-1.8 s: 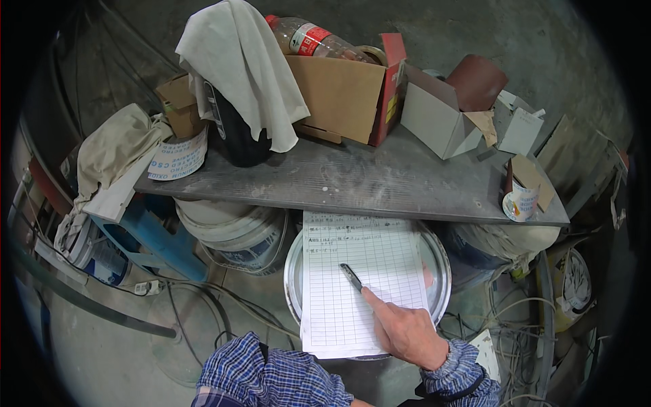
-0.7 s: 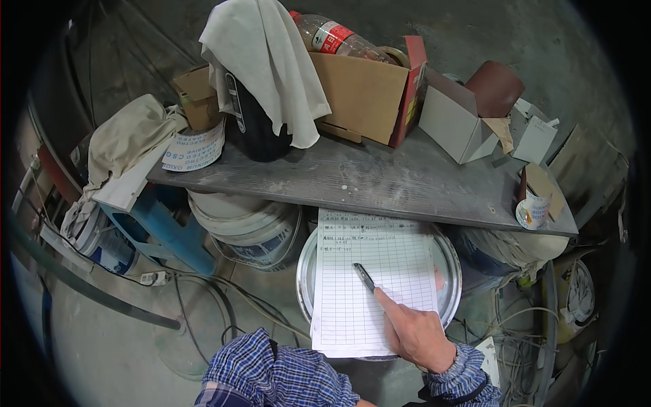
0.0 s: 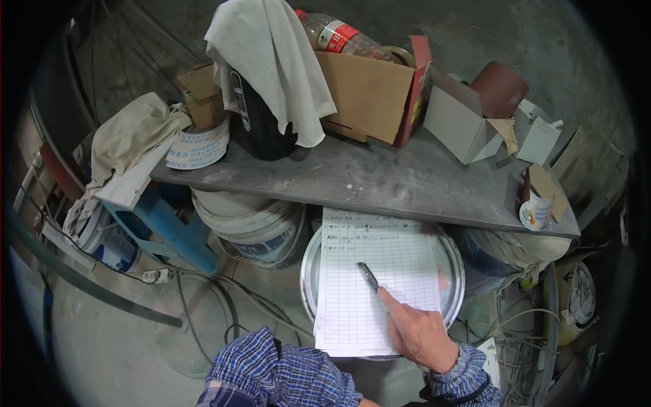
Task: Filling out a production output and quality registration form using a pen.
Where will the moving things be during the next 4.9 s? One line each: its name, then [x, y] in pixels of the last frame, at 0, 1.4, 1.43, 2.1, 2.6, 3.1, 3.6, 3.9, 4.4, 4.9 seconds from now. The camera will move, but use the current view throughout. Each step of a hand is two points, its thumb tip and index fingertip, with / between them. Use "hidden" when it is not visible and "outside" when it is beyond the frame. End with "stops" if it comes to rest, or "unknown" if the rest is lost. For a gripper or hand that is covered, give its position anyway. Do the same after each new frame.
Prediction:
black and clear pen: [374, 284] [436, 305] [436, 304] [440, 307] [471, 298] [471, 273] [471, 276] [474, 282] [475, 293] [446, 295]
paper registration form sheets: [378, 281] [378, 282] [377, 282] [380, 286] [375, 292] [375, 292] [376, 291] [376, 299] [379, 307] [379, 307]
metal bucket with white lid: [382, 283] [382, 283] [382, 283] [382, 283] [382, 283] [381, 281] [382, 284] [384, 289] [386, 297] [386, 297]
left hand: outside [330, 219]/[321, 219] [329, 219]/[320, 218] [332, 219]/[325, 214] [324, 231]/[315, 221] [307, 235]/[316, 242] [304, 249]/[307, 262] [303, 260]/[310, 270] [300, 264]/[299, 264] [417, 373]/[400, 372]
right hand: [393, 327]/[388, 290] [438, 321]/[450, 312] [438, 322]/[449, 312] [443, 326]/[444, 328] [463, 314]/[465, 328] [463, 284]/[451, 279] [464, 287]/[450, 281] [466, 297]/[451, 289] [473, 309]/[463, 302] [452, 320]/[452, 297]

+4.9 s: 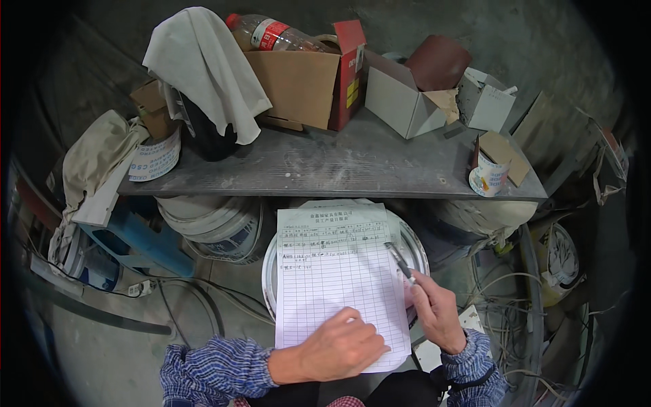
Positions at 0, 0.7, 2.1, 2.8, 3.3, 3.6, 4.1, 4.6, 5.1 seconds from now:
black and clear pen: [405, 269] [393, 259] stops
left hand: [385, 348]/[367, 347] [396, 360]/[369, 356] stops
right hand: [414, 292]/[412, 270] [402, 283]/[398, 269] [400, 283]/[395, 272] stops

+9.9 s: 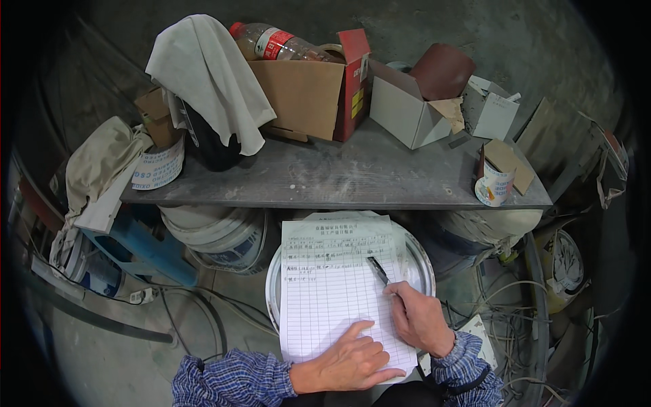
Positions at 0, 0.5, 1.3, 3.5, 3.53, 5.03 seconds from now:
black and clear pen: [386, 280] [386, 279] [378, 297] [363, 315] [370, 309] [364, 304]
left hand: [399, 372]/[373, 367] [398, 372]/[373, 367] [398, 371]/[379, 362] [311, 336]/[306, 317] [315, 335]/[310, 315] [332, 325]/[324, 288]
right hand: [396, 302]/[392, 291] [396, 301]/[393, 291] [396, 315]/[392, 302] [356, 327]/[347, 319] [356, 317]/[356, 311] [336, 294]/[347, 286]

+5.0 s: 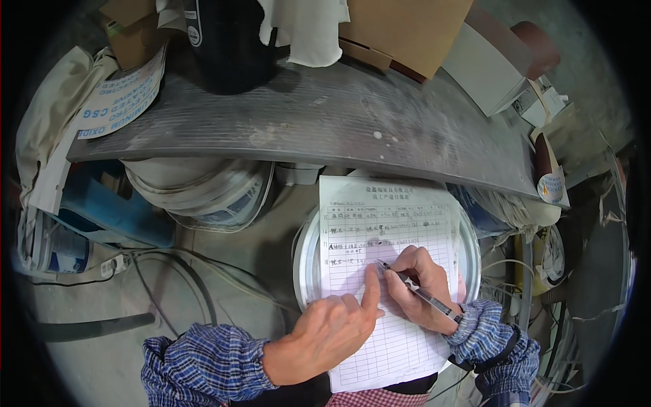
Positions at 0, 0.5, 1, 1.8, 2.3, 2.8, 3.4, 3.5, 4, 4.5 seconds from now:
black and clear pen: [420, 292] [416, 331] [404, 326] [398, 322] stops
left hand: [377, 316]/[370, 271] [358, 315]/[369, 273] [351, 314]/[367, 273] [352, 314]/[361, 284] [348, 317]/[342, 319] [349, 317]/[343, 319] [350, 317]/[344, 319] [351, 316]/[347, 313] [349, 317]/[343, 319] [348, 316]/[343, 319]
right hand: [385, 278]/[398, 269] [383, 321]/[387, 311] [374, 316]/[378, 302] [372, 313]/[374, 293] [373, 312]/[367, 292] [373, 314]/[369, 292] [375, 317]/[372, 293] [375, 317]/[373, 293] [374, 313]/[375, 294] [376, 312]/[370, 291]

